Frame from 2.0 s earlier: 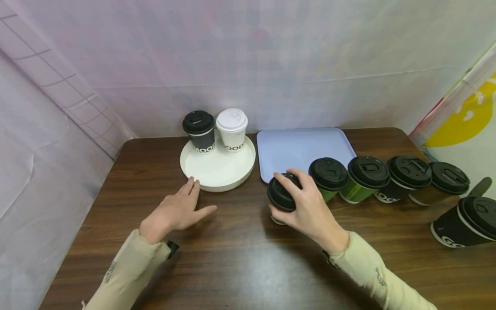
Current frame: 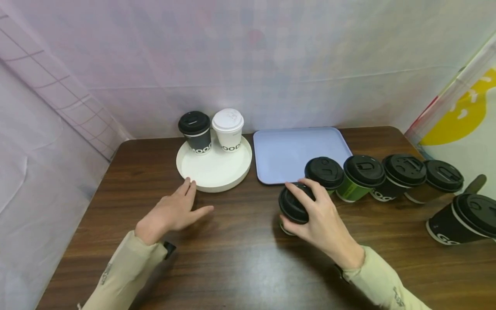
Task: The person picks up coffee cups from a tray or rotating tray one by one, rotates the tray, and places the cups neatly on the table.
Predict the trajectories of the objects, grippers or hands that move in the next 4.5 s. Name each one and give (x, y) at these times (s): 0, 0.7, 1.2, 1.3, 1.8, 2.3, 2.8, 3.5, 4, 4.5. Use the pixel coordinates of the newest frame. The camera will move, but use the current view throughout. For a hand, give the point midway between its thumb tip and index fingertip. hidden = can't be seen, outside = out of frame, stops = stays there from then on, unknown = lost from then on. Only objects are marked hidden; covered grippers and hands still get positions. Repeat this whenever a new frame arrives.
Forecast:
green coffee cup with black lid: (295, 208) (298, 211) (301, 212) (302, 212) (306, 214) (313, 216) (319, 218) (329, 218) (339, 218) (345, 219)
right hand: (282, 200) (285, 203) (289, 204) (290, 205) (294, 206) (301, 207) (307, 208) (317, 208) (328, 208) (333, 209)

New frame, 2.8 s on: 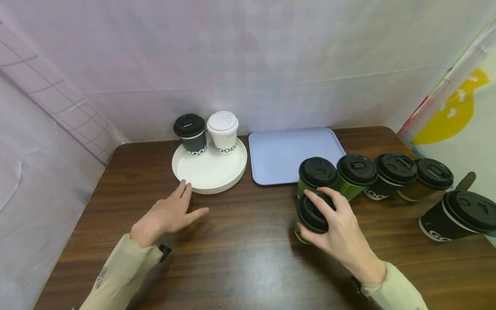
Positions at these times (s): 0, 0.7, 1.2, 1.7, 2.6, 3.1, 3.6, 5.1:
green coffee cup with black lid: (312, 217) (323, 217) (333, 217) (338, 218) (355, 217) (365, 217) (376, 216) (405, 215)
right hand: (301, 207) (311, 207) (321, 207) (327, 207) (344, 205) (354, 203) (365, 201) (399, 200)

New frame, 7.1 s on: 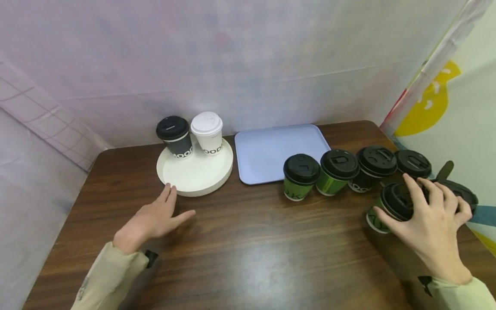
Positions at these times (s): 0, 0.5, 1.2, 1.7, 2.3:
right hand: (390, 192) (338, 192) (231, 179) (212, 153) (204, 131)

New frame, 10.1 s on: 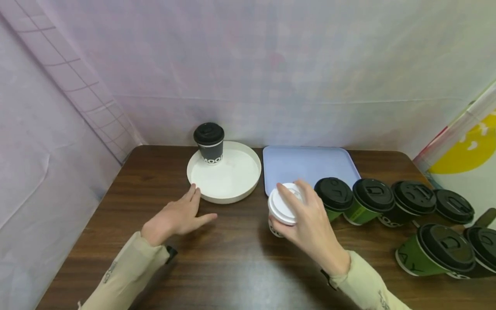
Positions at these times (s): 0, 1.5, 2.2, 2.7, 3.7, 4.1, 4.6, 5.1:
white coffee cup with white lid: (284, 208) (341, 235) (375, 241) (384, 241) (387, 241) (387, 239) (390, 243) (390, 243)
right hand: (272, 203) (326, 224) (363, 227) (373, 228) (377, 228) (372, 230) (298, 241) (244, 206)

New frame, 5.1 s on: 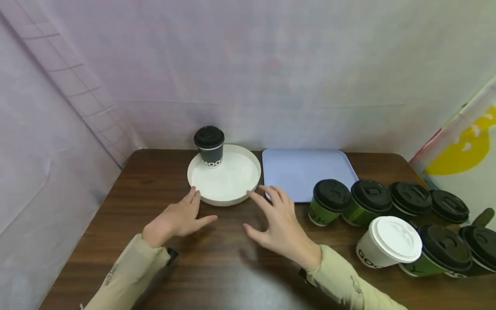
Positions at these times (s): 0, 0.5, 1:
right hand: (245, 208) (220, 169) (208, 146)

